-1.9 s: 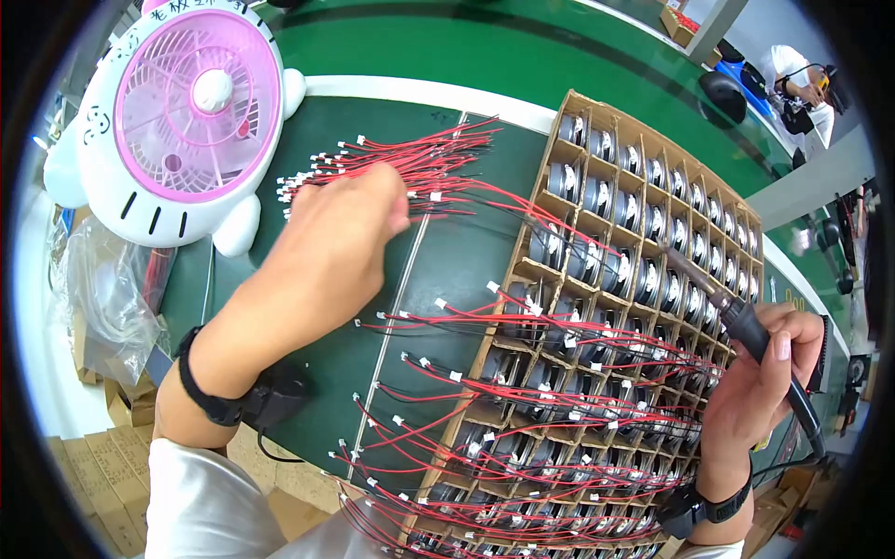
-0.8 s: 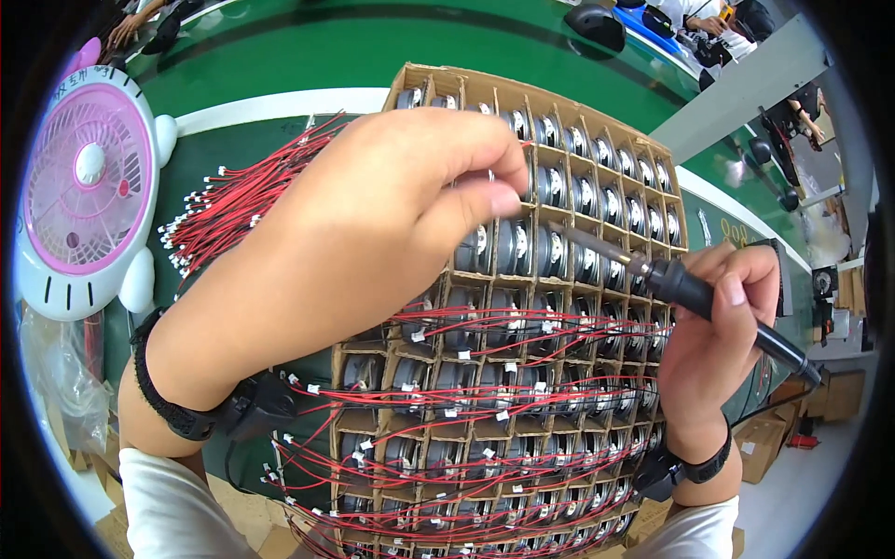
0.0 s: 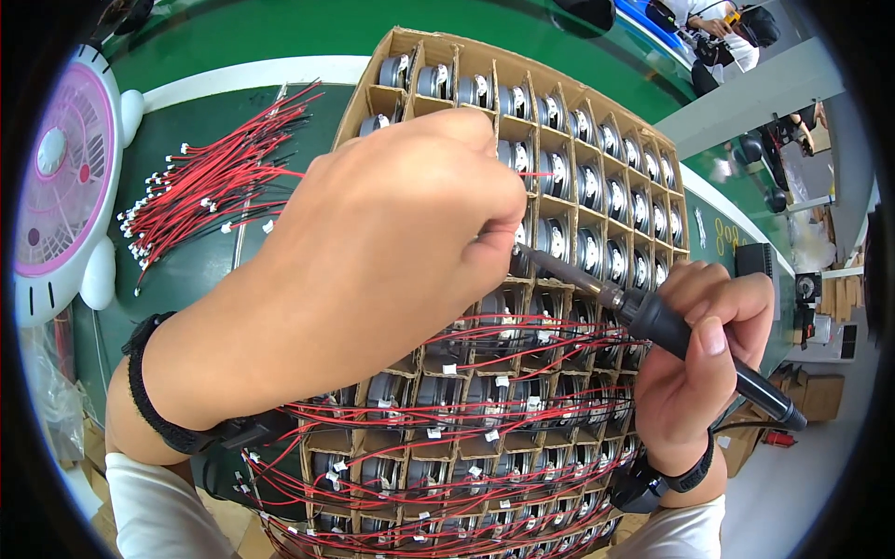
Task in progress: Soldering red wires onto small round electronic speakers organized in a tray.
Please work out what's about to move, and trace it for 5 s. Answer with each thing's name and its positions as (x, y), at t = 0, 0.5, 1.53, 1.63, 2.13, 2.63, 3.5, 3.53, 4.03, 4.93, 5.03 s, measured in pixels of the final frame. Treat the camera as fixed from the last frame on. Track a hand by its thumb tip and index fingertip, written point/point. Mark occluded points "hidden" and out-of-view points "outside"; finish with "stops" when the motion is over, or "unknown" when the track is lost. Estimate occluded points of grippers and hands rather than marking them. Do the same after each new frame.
black soldering iron: (657, 320) (648, 330) (637, 341) (636, 341) (666, 324) (677, 306) (657, 307) (655, 308) (642, 311) (669, 314) (668, 311)
red and black connector wire: (526, 175) (534, 169) (534, 173) (534, 173) (533, 172) (535, 185) (479, 210) (478, 210) (504, 211) (288, 172) (288, 171)
left hand: (479, 234)/(477, 223) (479, 232)/(475, 222) (480, 225)/(472, 218) (479, 225)/(471, 219) (480, 225)/(473, 218) (483, 231)/(474, 221) (488, 209)/(479, 202) stops
right hand: (712, 320)/(712, 322) (702, 336)/(705, 328) (664, 368)/(692, 341) (674, 362)/(692, 341) (722, 338)/(720, 324) (724, 307)/(724, 312) (710, 311)/(714, 316) (707, 311)/(712, 316) (689, 319)/(699, 324) (720, 328)/(723, 325) (721, 323)/(723, 322)

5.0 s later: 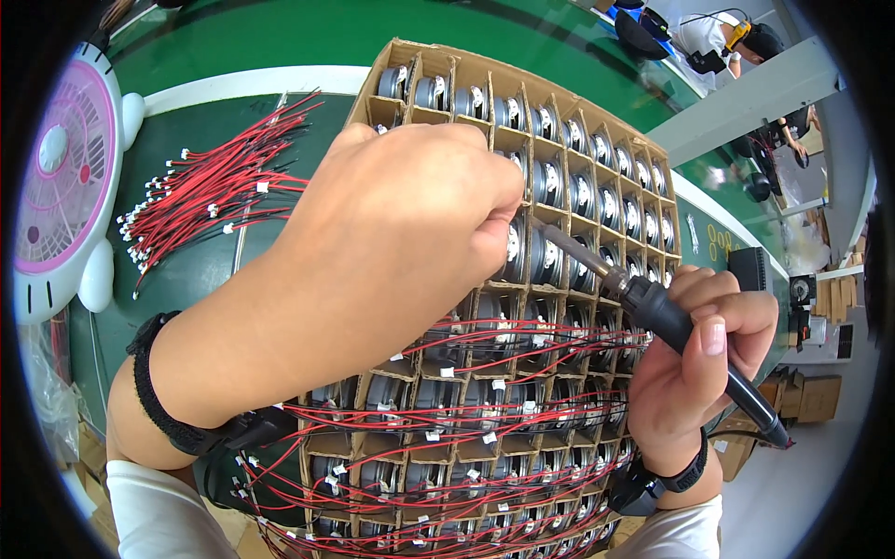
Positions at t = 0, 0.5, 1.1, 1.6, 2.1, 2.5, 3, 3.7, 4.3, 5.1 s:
black soldering iron: (659, 313) (668, 295) (682, 278) (759, 315) (759, 307) (731, 308) (714, 316) (706, 304) (706, 304) (710, 289)
left hand: (484, 219)/(474, 213) (481, 221)/(475, 212) (484, 219)/(472, 208) (463, 203)/(450, 189) (466, 198)/(452, 180) (126, 336)/(129, 321) (142, 398)/(148, 393) (199, 451)/(194, 439) (360, 431)/(360, 419) (182, 497)/(183, 485)
right hand: (711, 322)/(713, 322) (713, 305)/(719, 301) (730, 279)/(723, 285) (786, 318)/(771, 316) (776, 314)/(763, 313) (747, 307)/(739, 303) (734, 319)/(722, 313) (730, 316)/(713, 303) (734, 311)/(718, 310) (733, 300)/(717, 292)

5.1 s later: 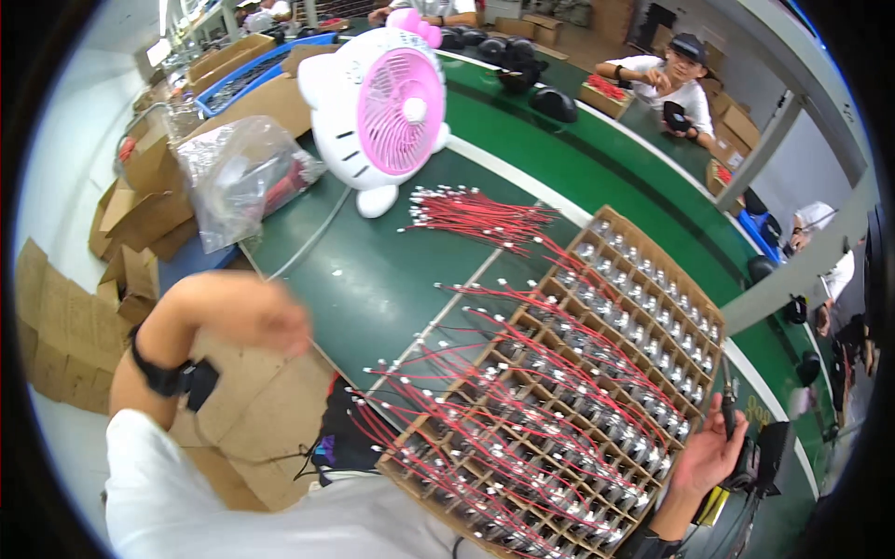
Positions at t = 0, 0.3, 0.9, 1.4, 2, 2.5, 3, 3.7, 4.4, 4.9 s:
black soldering iron: (729, 411) (729, 405) (731, 414) (732, 417) (778, 393) (715, 379) (697, 384) (692, 389) (680, 384) (678, 384)
red and black connector wire: hidden hidden (453, 233) (447, 233) (607, 274) (650, 283) (646, 297) (649, 299) (565, 253) (565, 253)
left hand: (307, 351)/(308, 350) (401, 242)/(392, 235) (414, 263)/(404, 255) (399, 238)/(393, 241) (597, 266)/(611, 260) (625, 309)/(628, 305) (620, 322)/(625, 314) stops
right hand: (744, 424)/(733, 412) (746, 420)/(736, 409) (745, 428)/(737, 414) (747, 433)/(740, 420) (797, 405)/(785, 387) (747, 380)/(732, 375) (730, 379)/(724, 387) (721, 384)/(718, 391) (707, 381)/(710, 389) (703, 385)/(707, 392)

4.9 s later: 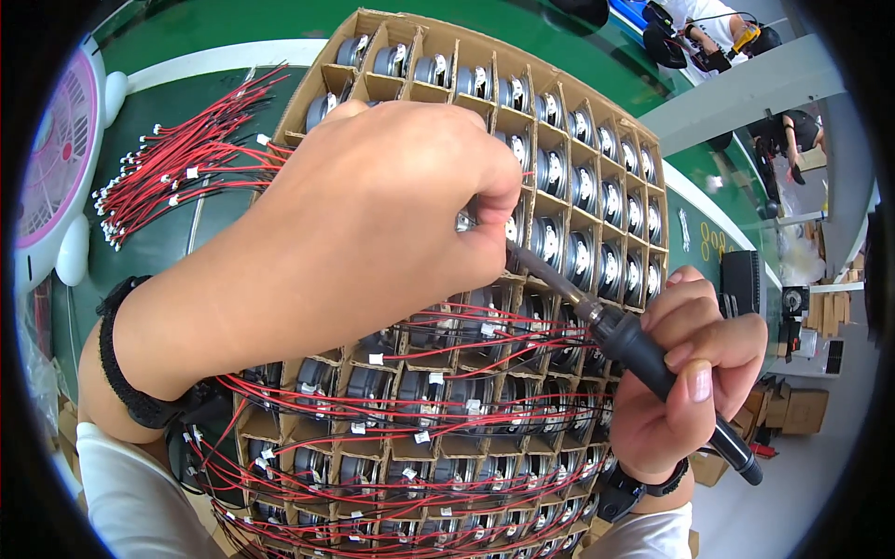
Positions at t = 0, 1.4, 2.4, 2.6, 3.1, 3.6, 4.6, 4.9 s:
black soldering iron: (633, 348) (661, 346) (658, 329) (647, 330) (637, 328) (637, 326) (657, 324) (704, 288)
red and black connector wire: (280, 150) (283, 148) (473, 200) (470, 203) (286, 154) (291, 151) stops
right hand: (694, 370)/(695, 356) (722, 374)/(715, 360) (719, 347)/(711, 342) (705, 345)/(704, 339) (694, 344)/(693, 336) (695, 341)/(694, 338) (721, 341)/(713, 337) (763, 314)/(741, 301)

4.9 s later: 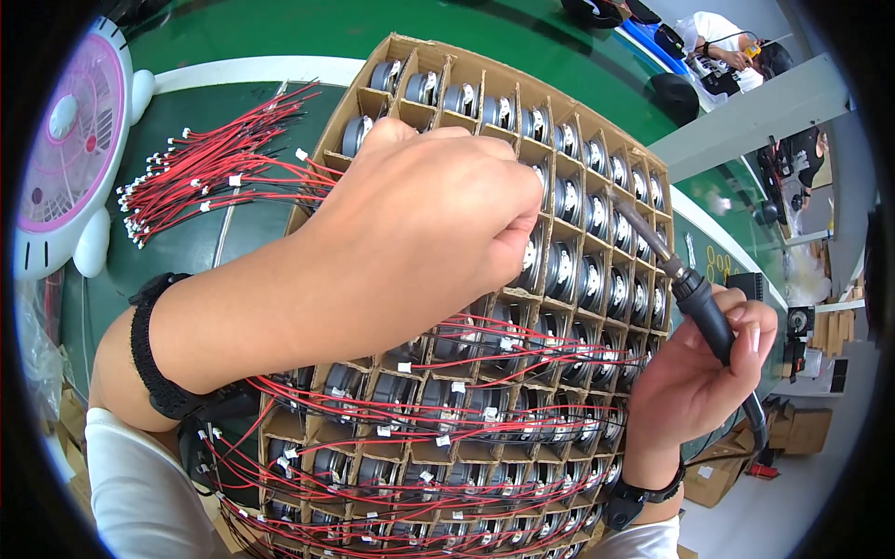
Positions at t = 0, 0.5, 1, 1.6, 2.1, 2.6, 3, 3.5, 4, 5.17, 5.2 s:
black soldering iron: (702, 307) (697, 300) (707, 291) (707, 280) (711, 284) (714, 283) (708, 319) (688, 364) (675, 363) (657, 368) (657, 367)
red and black connector wire: (322, 168) (309, 166) (393, 179) (393, 179) (393, 179) (393, 179) hidden hidden hidden hidden hidden
red and black connector wire: hidden hidden hidden (214, 197) (160, 281) (264, 82) (554, 175) (570, 209) (570, 217) (577, 210) (577, 209)
left hand: (498, 233)/(490, 228) (494, 232)/(493, 223) (277, 96)/(276, 100) (196, 219)/(186, 216) (120, 270)/(125, 263) (271, 74)/(268, 96) (523, 211)/(514, 203) (525, 251)/(531, 246) (532, 262)/(532, 253) (527, 261)/(527, 251) (526, 261)/(525, 250)
right hand: (757, 330)/(737, 319) (749, 318)/(732, 307) (746, 305)/(731, 294) (742, 295)/(730, 282) (744, 302)/(732, 285) (752, 296)/(735, 283) (757, 319)/(727, 311) (754, 376)/(731, 374) (746, 372)/(725, 376) (731, 397)/(717, 374) (729, 396)/(716, 373)

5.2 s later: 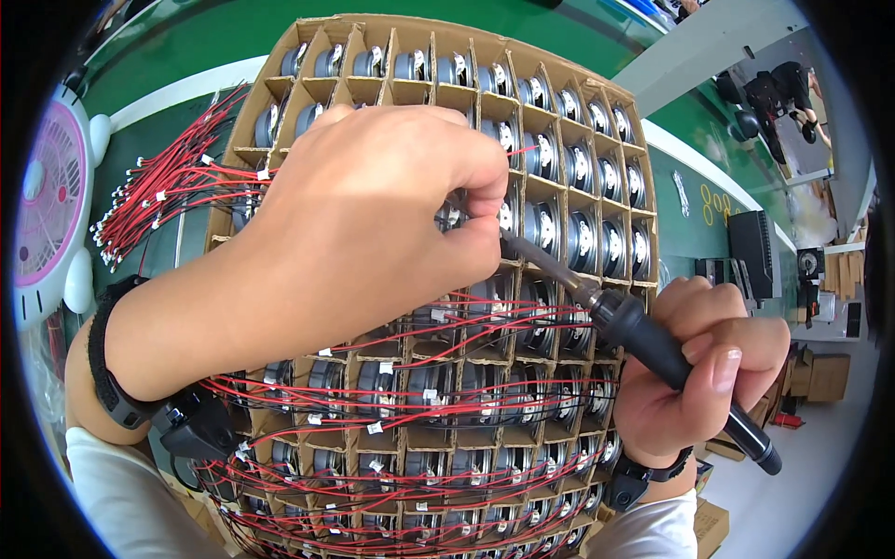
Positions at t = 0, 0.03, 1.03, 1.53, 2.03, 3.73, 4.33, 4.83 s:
black soldering iron: (636, 333) (636, 332) (642, 338) (662, 329) (679, 302) (636, 307) (641, 309) hidden
red and black connector wire: (515, 152) (515, 152) (510, 153) (515, 158) (517, 193) (464, 191) stops
left hand: (466, 220)/(460, 207) (466, 220)/(458, 207) (462, 221)/(458, 211) (462, 220)/(461, 210) (483, 192)/(479, 174) (466, 199)/(458, 189) stops
right hand: (735, 372)/(719, 336) (732, 369)/(717, 334) (731, 380)/(722, 351) (753, 358)/(723, 350) (762, 326)/(733, 327) (721, 317)/(706, 322) (721, 315)/(710, 320) unknown

